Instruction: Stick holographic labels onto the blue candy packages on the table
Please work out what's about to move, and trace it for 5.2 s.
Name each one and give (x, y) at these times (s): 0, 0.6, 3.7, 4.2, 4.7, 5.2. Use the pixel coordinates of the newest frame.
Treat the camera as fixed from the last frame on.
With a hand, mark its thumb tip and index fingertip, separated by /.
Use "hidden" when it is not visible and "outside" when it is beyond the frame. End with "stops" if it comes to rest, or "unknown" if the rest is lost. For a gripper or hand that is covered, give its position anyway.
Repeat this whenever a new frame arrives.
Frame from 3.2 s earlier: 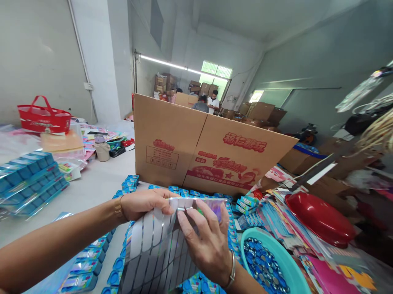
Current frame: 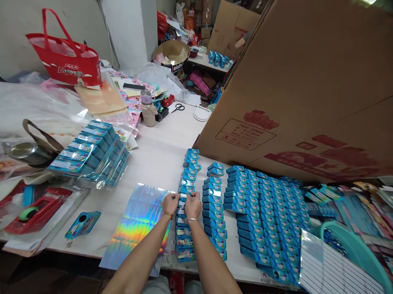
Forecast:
white-striped holographic label sheet: (335, 270) (335, 270) outside (295, 276) outside outside
left hand: (179, 194)/(180, 198) (178, 189)/(184, 194) (333, 259)/(310, 242) (281, 214)/(269, 199) (263, 193)/(244, 165) outside/(267, 293)
right hand: (190, 195)/(190, 196) (194, 184)/(192, 191) (329, 292)/(316, 275) unknown

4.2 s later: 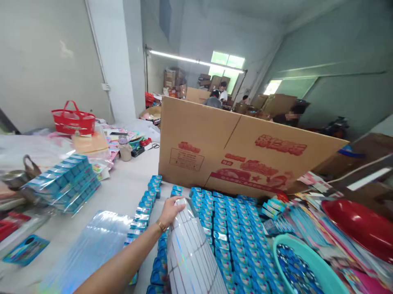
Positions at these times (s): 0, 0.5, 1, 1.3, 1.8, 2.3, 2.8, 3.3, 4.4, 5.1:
white-striped holographic label sheet: (192, 255) (106, 234) (86, 258) (87, 261) (91, 253) (98, 245) (104, 251) (103, 255) (112, 272) (117, 276)
left hand: (185, 205)/(184, 198) (129, 169)/(133, 162) (112, 217)/(120, 214) (117, 213)/(124, 213) (123, 198)/(126, 207) (127, 195)/(132, 208) (130, 194)/(135, 207) (132, 201)/(135, 216) (131, 206)/(137, 215) (131, 206)/(138, 209)

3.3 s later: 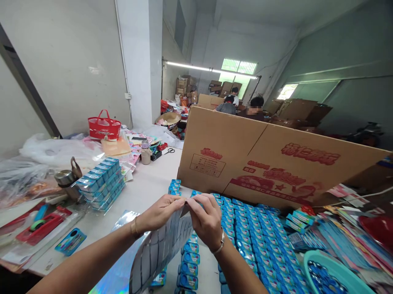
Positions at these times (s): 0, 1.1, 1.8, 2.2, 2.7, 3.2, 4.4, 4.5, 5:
white-striped holographic label sheet: (163, 247) (169, 264) (171, 270) (177, 261) (175, 267) (174, 267) (177, 281) (177, 278) (176, 279)
holographic label strip: hidden hidden hidden (207, 194) (203, 201) (206, 203) hidden hidden (176, 195)
holographic label strip: hidden hidden hidden hidden hidden (201, 212) (166, 203) (166, 203) (165, 206)
left hand: (187, 200)/(188, 215) (183, 205)/(187, 213) (181, 206)/(184, 209) (191, 211)/(197, 212) (192, 210)/(197, 213) (190, 209)/(193, 212) (167, 215)/(167, 207) (162, 207)/(167, 207) (161, 202)/(168, 207)
right hand: (193, 205)/(185, 200) (192, 212)/(185, 206) (204, 238)/(199, 238) (215, 207)/(207, 199) (207, 217)/(201, 213) (208, 217)/(202, 217) (176, 203)/(176, 207) (175, 203)/(174, 207) (172, 203)/(171, 206)

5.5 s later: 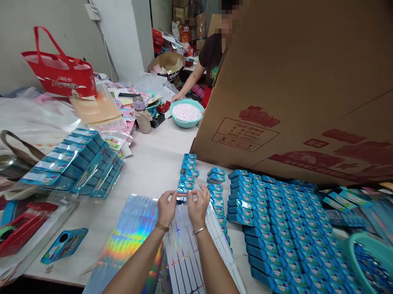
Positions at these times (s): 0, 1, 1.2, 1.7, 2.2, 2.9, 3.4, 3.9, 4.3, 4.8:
white-striped holographic label sheet: (196, 253) (196, 253) (196, 253) (196, 253) (196, 253) (196, 253) (196, 253) (192, 254) (194, 256) (221, 268)
holographic label strip: (198, 185) (196, 183) (199, 181) (190, 181) (182, 185) (182, 183) (184, 180) hidden hidden hidden
right hand: (190, 191)/(190, 195) (187, 189)/(188, 188) (192, 188)/(192, 185) (198, 185)/(195, 187) (190, 181)/(192, 179) (189, 182)/(189, 178) (190, 184)/(189, 178) (208, 193)/(207, 186) (217, 210)/(215, 208) (349, 289)/(335, 277)

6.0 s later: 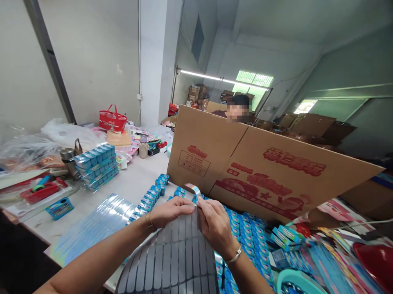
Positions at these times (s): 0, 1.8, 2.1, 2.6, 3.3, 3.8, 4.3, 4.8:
white-striped holographic label sheet: (172, 260) (202, 221) (208, 225) (206, 231) (189, 251) (210, 268) stops
holographic label strip: (193, 189) hidden hidden hidden (229, 197) (239, 195) (225, 199) (215, 192)
holographic label strip: hidden (204, 195) (210, 199) (211, 197) (222, 227) (233, 228) (227, 227) (216, 223)
right hand: (203, 212)/(198, 198) (213, 214)/(207, 203) (218, 219)/(214, 207) (218, 217)/(213, 203) (239, 217)/(241, 196) (248, 223)/(245, 202) (239, 220)/(234, 204) (229, 215)/(223, 201)

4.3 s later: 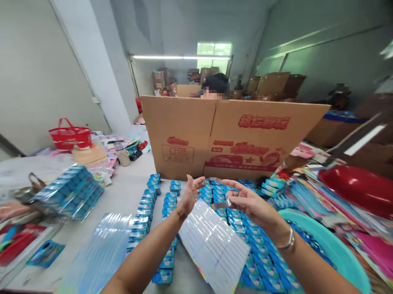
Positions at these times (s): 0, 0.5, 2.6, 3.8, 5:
holographic label strip: (212, 180) (201, 176) (116, 198) (139, 198) (64, 173)
holographic label strip: (220, 205) (209, 206) hidden (178, 202) (176, 177)
left hand: (191, 175)/(206, 178) (193, 176)/(196, 177) (139, 196)/(138, 198) (140, 198)/(142, 201) (80, 169)/(86, 174)
right hand: (228, 194)/(221, 181) (218, 195)/(210, 183) (215, 186)/(215, 182) (179, 196)/(179, 193) (163, 172)/(166, 169)

